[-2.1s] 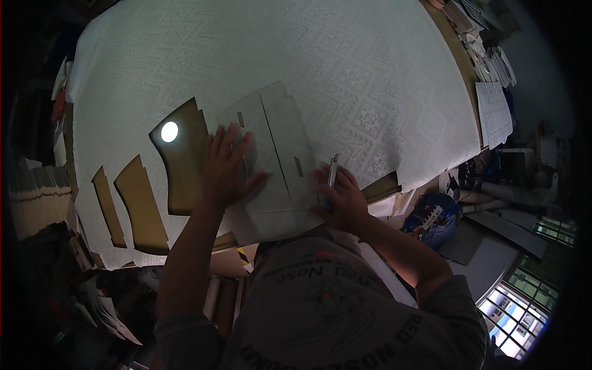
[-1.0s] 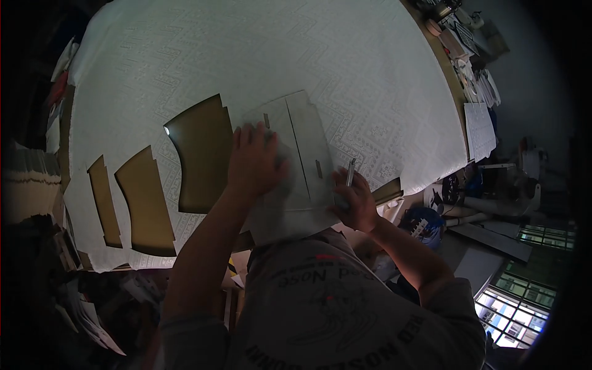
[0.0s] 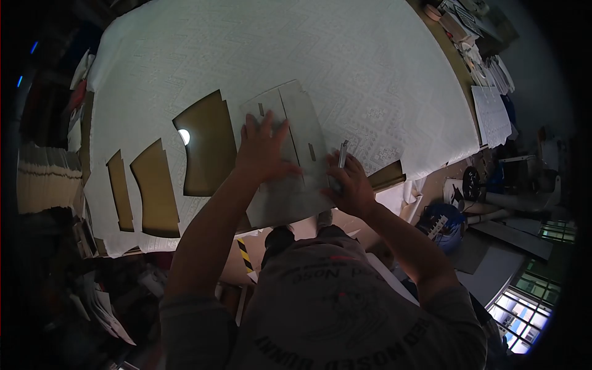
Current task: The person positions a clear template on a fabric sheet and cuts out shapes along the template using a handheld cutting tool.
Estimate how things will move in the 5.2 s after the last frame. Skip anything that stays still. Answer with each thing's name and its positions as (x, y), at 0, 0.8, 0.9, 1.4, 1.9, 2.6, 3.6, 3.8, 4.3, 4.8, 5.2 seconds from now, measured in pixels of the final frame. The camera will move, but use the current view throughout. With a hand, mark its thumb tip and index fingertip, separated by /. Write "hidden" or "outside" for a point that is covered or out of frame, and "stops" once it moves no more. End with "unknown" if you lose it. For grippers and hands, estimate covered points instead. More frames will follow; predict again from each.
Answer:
metal cutting knife: (342, 156) (343, 158) (342, 157) (343, 157) (348, 167) (354, 189) (295, 210) (282, 214) (349, 198) (342, 197) (336, 195)
left hand: (298, 174)/(284, 121) (300, 173)/(283, 121) (301, 173)/(283, 121) (300, 173)/(290, 119) (296, 182)/(295, 117) stops
right hand: (325, 191)/(330, 170) (326, 192)/(328, 173) (326, 192)/(328, 173) (326, 192)/(330, 172) (337, 195)/(340, 183) (350, 194)/(349, 186) (269, 203)/(266, 199) (293, 222)/(288, 215) (345, 198)/(349, 193) (337, 197)/(343, 195) (329, 193)/(336, 190)

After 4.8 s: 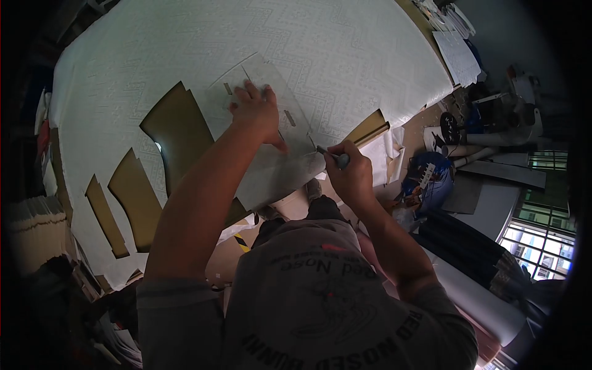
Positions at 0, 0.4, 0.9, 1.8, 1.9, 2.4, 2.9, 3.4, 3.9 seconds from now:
metal cutting knife: (332, 155) (325, 155) (338, 137) (332, 125) (332, 127) (336, 132) (329, 132) (318, 113) (286, 64)
right hand: (327, 157)/(332, 153) (317, 155)/(323, 150) (333, 142)/(335, 134) (333, 131)/(329, 126) (332, 134)/(328, 126) (331, 133)/(334, 129) (324, 132)/(329, 128) (310, 112)/(316, 109) (281, 67)/(287, 63)

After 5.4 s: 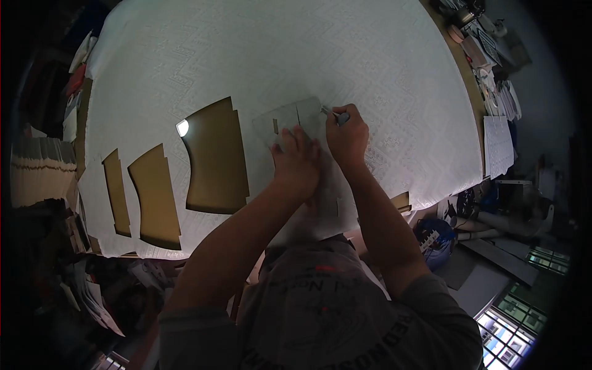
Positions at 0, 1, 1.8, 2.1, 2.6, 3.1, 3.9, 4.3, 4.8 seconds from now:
metal cutting knife: (335, 115) (328, 82) (262, 104) (248, 100) (232, 111) (234, 112) (261, 155) (259, 211) (352, 116)
left hand: (307, 204)/(312, 140) (306, 183)/(309, 140) (314, 162)/(308, 144) (315, 160)/(309, 146) (315, 162)/(312, 147) (315, 165)/(312, 148) (319, 164)/(315, 151) (327, 161)/(319, 149) (314, 180)/(312, 142)
right hand: (329, 114)/(336, 112) (331, 90)/(330, 83) (263, 111)/(260, 106) (257, 106)/(250, 104) (245, 111)/(238, 114) (246, 114)/(239, 117) (271, 161)/(263, 160) (266, 213)/(260, 213) (351, 121)/(346, 112)

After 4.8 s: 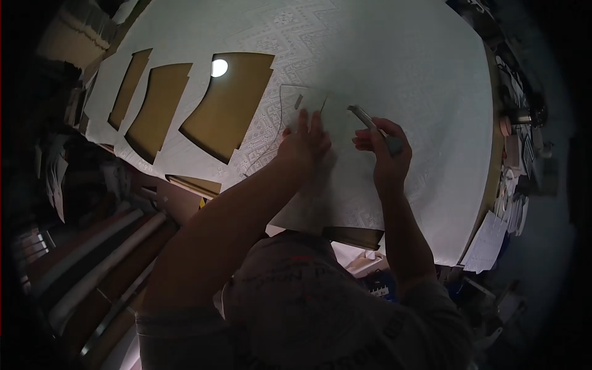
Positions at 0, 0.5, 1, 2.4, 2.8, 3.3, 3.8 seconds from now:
clear plastic template: (305, 143) (302, 144) (309, 147) (309, 147) (306, 144) (361, 162) (371, 166)
metal cutting knife: (373, 129) (340, 233) (396, 250) (483, 239) (429, 182) (408, 190) (406, 193)
left hand: (306, 169)/(324, 135) (289, 188)/(316, 143) (292, 199)/(296, 163) (410, 276)/(423, 259) (339, 207)/(342, 181) (349, 214)/(349, 178) (304, 164)/(285, 139)
right hand: (370, 132)/(369, 122) (325, 242)/(332, 230) (379, 248)/(384, 248) (470, 234)/(475, 230) (405, 198)/(417, 187) (373, 201)/(388, 191) (371, 221)/(388, 203)

